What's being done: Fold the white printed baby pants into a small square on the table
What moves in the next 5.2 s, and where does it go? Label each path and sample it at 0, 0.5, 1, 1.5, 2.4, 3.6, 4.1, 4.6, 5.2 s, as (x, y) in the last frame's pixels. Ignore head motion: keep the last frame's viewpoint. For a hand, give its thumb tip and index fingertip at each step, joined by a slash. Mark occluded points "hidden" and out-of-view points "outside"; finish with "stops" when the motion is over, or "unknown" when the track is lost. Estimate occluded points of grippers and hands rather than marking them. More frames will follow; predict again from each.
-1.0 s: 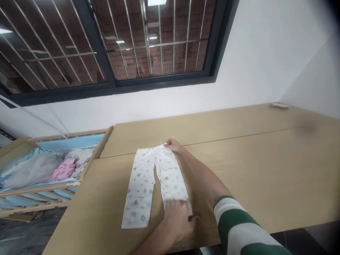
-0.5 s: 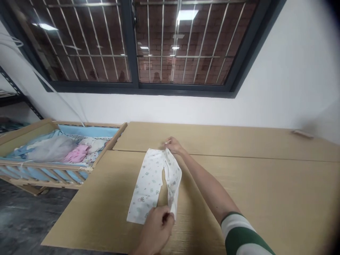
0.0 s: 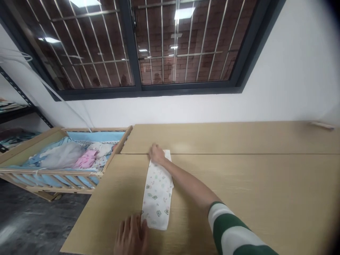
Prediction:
white printed baby pants: (158, 190) (158, 185) (158, 185) (161, 194) (166, 182) (165, 183) (164, 180) (165, 175) (164, 172)
left hand: (142, 220)/(141, 220) (159, 242)/(160, 222) (160, 241)/(161, 220) outside/(161, 244) (158, 164)/(159, 161) (176, 214)/(169, 195) (163, 204)/(167, 198) (157, 185)/(156, 179) (157, 171)/(155, 165)
right hand: (149, 154)/(150, 148) (145, 211)/(136, 199) (155, 156)/(151, 149) outside/(162, 244) (169, 164)/(168, 161) (162, 170)/(159, 159) (169, 194)/(168, 187) (177, 177)/(175, 179) (173, 165)/(172, 161)

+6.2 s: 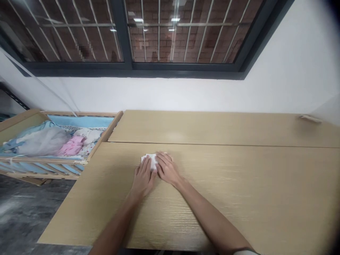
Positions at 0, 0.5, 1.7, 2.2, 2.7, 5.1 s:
left hand: (154, 170)/(151, 158) (154, 170)/(152, 159) (155, 171)/(153, 159) (154, 170)/(154, 160) (156, 170)/(158, 167) unknown

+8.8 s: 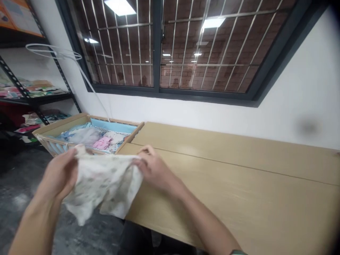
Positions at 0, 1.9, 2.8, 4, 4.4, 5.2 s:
white printed baby pants: (102, 183) (170, 175) (172, 177) (160, 180) (155, 183) (155, 182)
left hand: (83, 145)/(88, 151) (207, 217)/(200, 213) (207, 221)/(204, 222) (162, 203)/(158, 218) (137, 198)/(136, 205) (151, 216)/(156, 200)
right hand: (134, 162)/(133, 167) (183, 150)/(185, 152) (186, 153)/(188, 152) (172, 147)/(172, 145) (161, 147)/(162, 147) (158, 166)/(156, 158)

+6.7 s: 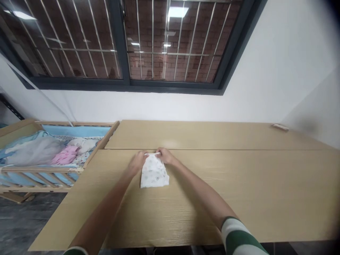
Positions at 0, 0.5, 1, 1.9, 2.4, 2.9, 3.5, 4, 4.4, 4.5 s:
white printed baby pants: (155, 171) (153, 168) (153, 168) (154, 158) (153, 157) (155, 158) (160, 171) (156, 167) stops
left hand: (148, 153)/(148, 154) (160, 199)/(156, 188) (151, 190)/(153, 181) (146, 156)/(145, 152) (157, 163)/(153, 153) (155, 165)/(152, 155) (151, 172)/(149, 167) (158, 187)/(152, 179) (159, 184)/(155, 175) (160, 184)/(155, 174)
right hand: (156, 155)/(156, 155) (140, 186)/(132, 178) (149, 162)/(145, 153) (161, 152)/(160, 148) (155, 164)/(152, 154) (162, 164)/(157, 154) (153, 161)/(150, 153) (147, 177)/(140, 173) (153, 159)/(149, 153) (153, 155)/(152, 149)

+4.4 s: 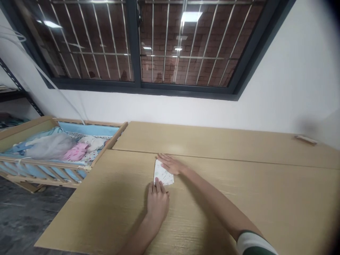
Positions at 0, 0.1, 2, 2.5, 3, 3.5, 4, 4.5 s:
white printed baby pants: hidden hidden hidden hidden (153, 227) (160, 198) (162, 186) (164, 187)

